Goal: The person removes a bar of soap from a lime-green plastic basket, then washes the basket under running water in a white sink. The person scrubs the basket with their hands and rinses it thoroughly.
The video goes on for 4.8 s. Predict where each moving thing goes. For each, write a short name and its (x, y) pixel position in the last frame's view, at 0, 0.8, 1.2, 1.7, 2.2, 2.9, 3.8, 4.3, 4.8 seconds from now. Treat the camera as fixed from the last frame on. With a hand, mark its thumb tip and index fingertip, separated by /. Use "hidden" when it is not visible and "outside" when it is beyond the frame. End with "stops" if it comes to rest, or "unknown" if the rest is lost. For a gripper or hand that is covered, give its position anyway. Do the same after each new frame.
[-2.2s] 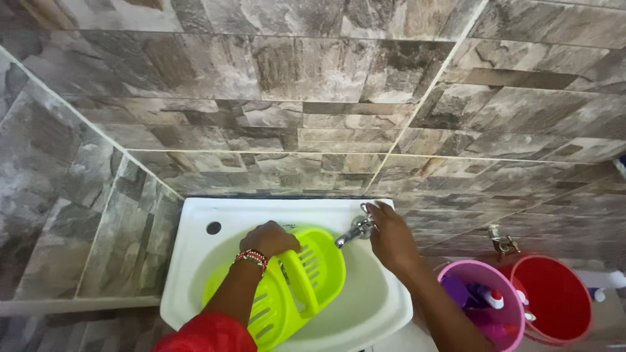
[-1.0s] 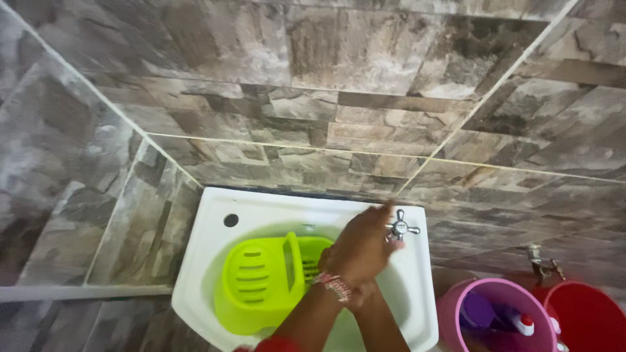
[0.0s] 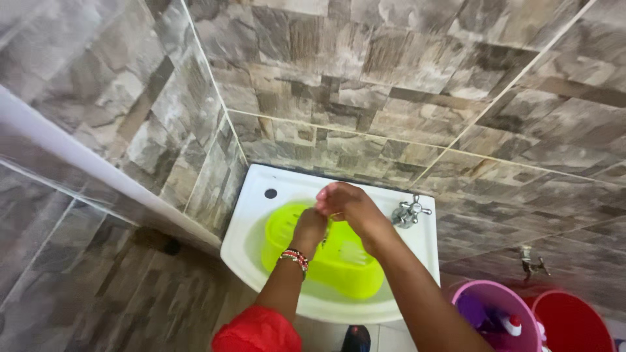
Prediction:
lime-green plastic basket: (323, 252) (346, 205) (368, 195) (367, 174) (344, 183) (331, 207) (315, 217) (318, 211) (334, 231)
left hand: (327, 208)/(329, 214) (305, 186)/(299, 147) (309, 181)/(284, 167) (266, 174)/(308, 164) (253, 145)/(266, 150) (293, 183)/(281, 165) (358, 159)/(331, 128) (380, 209)/(402, 188) (319, 158)/(311, 149)
right hand: (332, 192)/(323, 202) (364, 175)/(357, 179) (362, 152)/(358, 175) (342, 145)/(341, 189) (395, 175)/(360, 195) (377, 202)/(371, 189) (366, 194)/(367, 167) (388, 172)/(387, 161) (388, 164)/(371, 162)

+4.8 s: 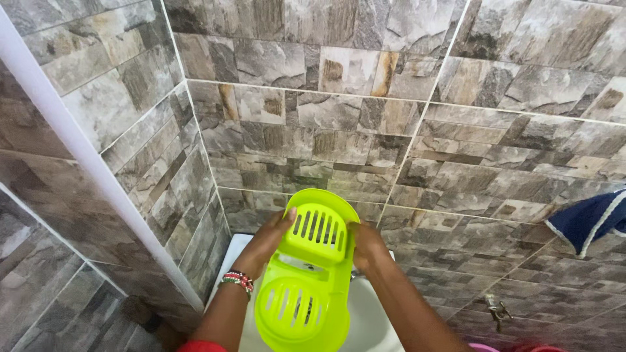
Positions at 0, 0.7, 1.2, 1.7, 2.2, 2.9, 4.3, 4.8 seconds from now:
lime-green plastic basket: (308, 270) (331, 263) (332, 257) (303, 236) (312, 233) (287, 214) (328, 240) (339, 233)
left hand: (293, 213)/(288, 212) (290, 199)/(311, 208) (293, 191)/(309, 198) (261, 182)/(280, 184) (271, 181)/(279, 177) (230, 190)/(232, 185) (289, 197)/(284, 185) (307, 203)/(302, 195)
right hand: (347, 219)/(335, 220) (297, 252)/(302, 198) (300, 249)/(302, 194) (327, 227)/(314, 194) (296, 304)/(281, 265) (283, 280)/(282, 274) (296, 259)/(300, 251) (308, 244)/(314, 251)

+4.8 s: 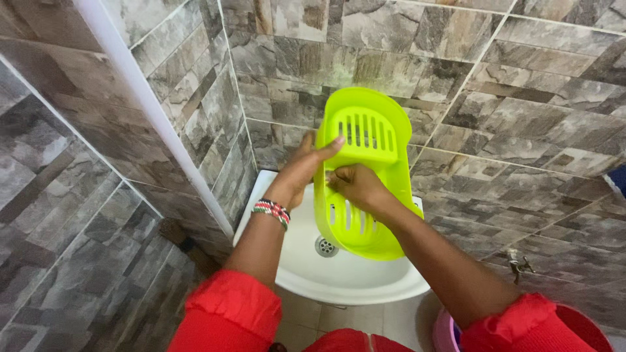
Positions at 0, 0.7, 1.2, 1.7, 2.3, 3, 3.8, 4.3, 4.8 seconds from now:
lime-green plastic basket: (365, 174) (319, 173) (331, 198) (336, 209) (341, 207) (349, 215) (345, 197) (352, 186) (343, 189)
left hand: (336, 137)/(329, 130) (275, 145)/(271, 156) (341, 161)/(341, 153) (344, 157)/(342, 158) (344, 175)/(334, 137) (323, 166)/(313, 127) (305, 165)/(292, 168) (304, 166)/(300, 166) (297, 175)/(287, 180)
right hand: (330, 184)/(335, 191) (307, 208)/(306, 197) (351, 155)/(360, 178) (352, 154)/(364, 179) (361, 132)/(347, 142) (348, 179)/(348, 142) (344, 164)/(346, 158) (331, 190)/(324, 162) (326, 224)/(291, 200)

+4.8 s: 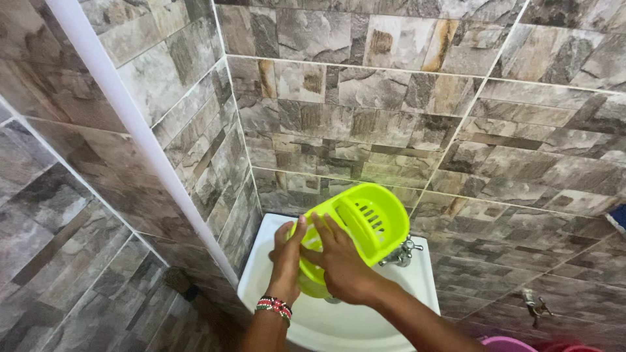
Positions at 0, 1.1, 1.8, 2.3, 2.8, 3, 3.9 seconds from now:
lime-green plastic basket: (347, 233) (345, 252) (327, 231) (334, 228) (335, 228) (342, 230) (347, 226)
left hand: (302, 220)/(293, 224) (308, 218)/(306, 219) (287, 216)/(285, 214) (298, 210)/(287, 208) (299, 212)/(290, 210) (302, 211)/(297, 208) (302, 204)/(306, 205)
right hand: (332, 269)/(297, 246) (339, 245)/(321, 217) (320, 286)/(323, 259) (324, 266)/(316, 261) (329, 269)/(327, 259) (337, 261)/(329, 240) (336, 254)/(320, 238)

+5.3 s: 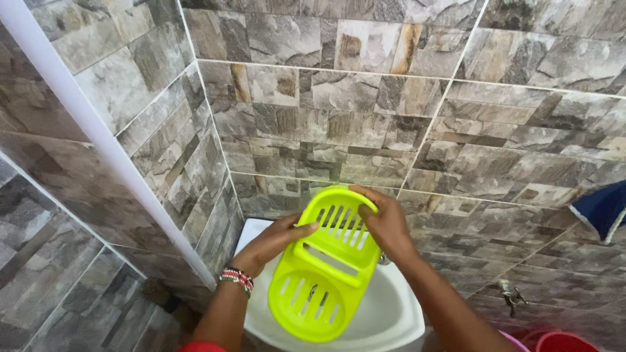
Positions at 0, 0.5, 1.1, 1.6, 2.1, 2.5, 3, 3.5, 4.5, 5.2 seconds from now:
lime-green plastic basket: (326, 264) (317, 262) (312, 268) (307, 262) (304, 245) (326, 243) (298, 263) (312, 277) (325, 289) (325, 289)
left hand: (314, 223)/(317, 217) (305, 216)/(313, 221) (307, 224)/(309, 217) (311, 229)/(306, 210) (307, 225)/(294, 196) (327, 212)/(321, 198) (311, 247)/(302, 215) (287, 227)/(283, 218) (392, 256)/(384, 230) (397, 252)/(396, 234)
right hand: (359, 208)/(352, 189) (334, 234)/(320, 203) (331, 249)/(301, 237) (344, 246)/(336, 205) (335, 261)/(333, 256) (321, 223)/(323, 229) (345, 242)/(350, 218) (356, 279)/(357, 280) (374, 265)/(358, 264) (361, 267)/(357, 267)

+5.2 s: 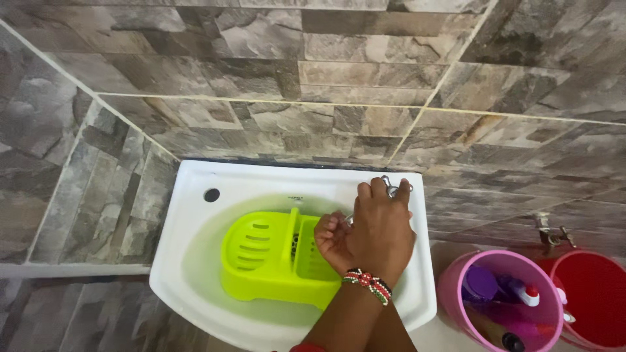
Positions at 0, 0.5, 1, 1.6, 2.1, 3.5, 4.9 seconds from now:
lime-green plastic basket: (291, 258) (291, 258) (291, 258) (291, 258) (260, 232) (256, 231) (275, 230)
left hand: (404, 214)/(404, 183) (343, 199)/(337, 169) (300, 215)/(313, 217) (285, 223)/(298, 230) (279, 220)/(286, 216) (294, 291)/(273, 174) (253, 256)/(246, 229)
right hand: (347, 218)/(341, 218) (333, 220)/(326, 221) (286, 193)/(281, 233) (271, 232)/(259, 239) (280, 225)/(266, 232) (291, 185)/(278, 205) (295, 210)/(301, 202)

